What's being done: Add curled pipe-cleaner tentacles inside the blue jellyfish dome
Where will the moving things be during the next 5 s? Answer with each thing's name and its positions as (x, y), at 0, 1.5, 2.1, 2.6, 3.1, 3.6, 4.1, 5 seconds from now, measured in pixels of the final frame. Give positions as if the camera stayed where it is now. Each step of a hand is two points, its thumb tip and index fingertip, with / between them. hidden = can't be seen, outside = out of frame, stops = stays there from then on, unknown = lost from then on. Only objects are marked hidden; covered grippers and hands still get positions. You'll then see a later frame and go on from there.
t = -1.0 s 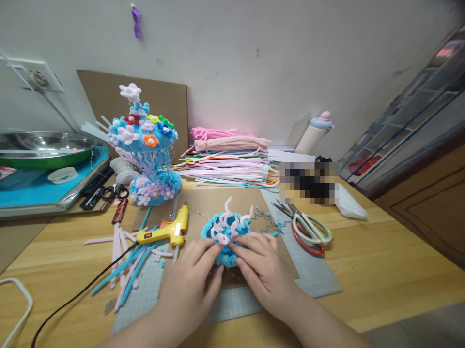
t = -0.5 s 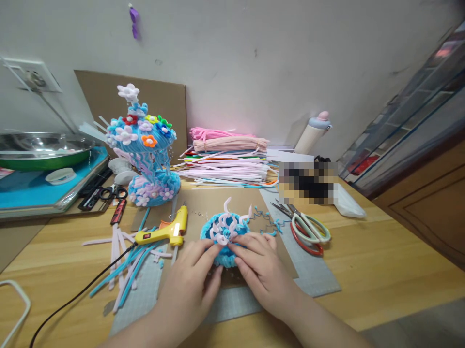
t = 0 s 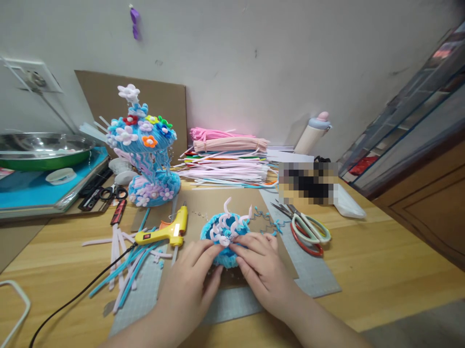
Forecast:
curled blue pipe-cleaner tentacle: hidden hidden (265, 232) (266, 226) (303, 198) (299, 323) (267, 327) (240, 202)
left hand: (216, 265)/(226, 249) (215, 265)/(223, 257) (190, 242)/(204, 235) (202, 248)/(213, 243) (213, 259)/(221, 248) unknown
right hand: (240, 258)/(224, 246) (247, 257)/(233, 255) (276, 226)/(270, 222) (265, 223)/(264, 224) (298, 199)/(299, 201) (306, 313)/(306, 309) (273, 294)/(261, 284) (242, 201)/(240, 199)

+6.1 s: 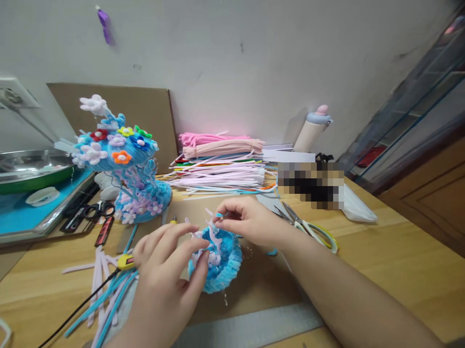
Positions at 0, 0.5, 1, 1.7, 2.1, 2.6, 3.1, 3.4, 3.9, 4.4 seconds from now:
blue pipe-cleaner jellyfish dome: (218, 261) (218, 261) (218, 261) (218, 261) (218, 261) (218, 261) (218, 261) (215, 259) (219, 258) (214, 250)
curled blue pipe-cleaner tentacle: (216, 220) (217, 221) (217, 223) (215, 222) (218, 215) (218, 216) (256, 231) (258, 276) (259, 261) (250, 237)
left hand: (197, 251)/(208, 248) (201, 249)/(213, 250) (204, 250)/(217, 233) (203, 252)/(217, 238) (198, 251)/(216, 246) (193, 251)/(207, 243) (164, 256)/(167, 245) (191, 284)/(197, 263) (200, 304)/(210, 274) (206, 306)/(214, 270)
right hand: (214, 225)/(213, 226) (217, 228)/(215, 228) (217, 230)/(215, 230) (215, 226)/(206, 228) (216, 217)/(209, 217) (216, 218)/(210, 220) (250, 233)/(243, 238) (253, 277)/(240, 278) (253, 263)/(239, 244) (242, 237)/(229, 229)

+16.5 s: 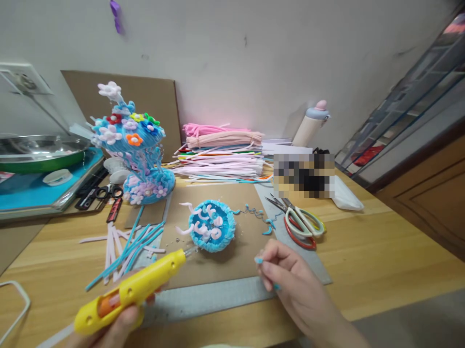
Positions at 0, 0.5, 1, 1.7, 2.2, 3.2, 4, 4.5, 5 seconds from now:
blue pipe-cleaner jellyfish dome: (212, 226) (212, 226) (212, 226) (212, 226) (212, 226) (215, 227) (215, 243) (213, 255) (213, 256)
yellow hot glue gun: hidden (134, 238) (152, 216) (160, 220) (156, 225) stops
curled blue pipe-cleaner tentacle: (266, 272) (275, 260) (270, 262) (270, 266) (267, 250) (274, 250) (270, 262) (280, 279) (287, 246)
right hand: (261, 263)/(262, 270) (271, 248)/(273, 256) (265, 253)/(268, 260) (264, 256)/(267, 264) (261, 240)/(259, 245) (264, 234)/(268, 239) (261, 240)/(266, 242) (274, 251)/(271, 250) (273, 242)/(273, 239)

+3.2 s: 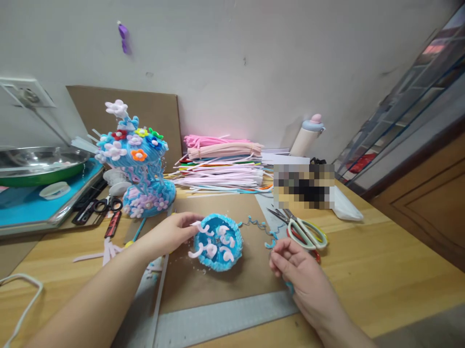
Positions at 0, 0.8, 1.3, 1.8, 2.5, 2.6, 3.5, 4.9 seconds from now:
blue pipe-cleaner jellyfish dome: (219, 243) (220, 260) (218, 272) stops
curled blue pipe-cleaner tentacle: (281, 268) (278, 281) (291, 302) (295, 264) (282, 253) (282, 254) (260, 297) (265, 291)
left hand: (207, 228)/(208, 222) (207, 252)/(209, 242) (205, 260)/(205, 252) (204, 255)/(204, 248) (204, 259)/(207, 252) (203, 259)/(207, 253) (204, 260)/(209, 256) (207, 258)/(207, 249)
right hand: (271, 251)/(274, 255) (268, 257)/(272, 258) (283, 270)/(280, 269) (281, 260)/(281, 256) (277, 251)/(274, 251) (275, 253)/(273, 252) (275, 271)/(282, 283) (261, 287)/(252, 296)

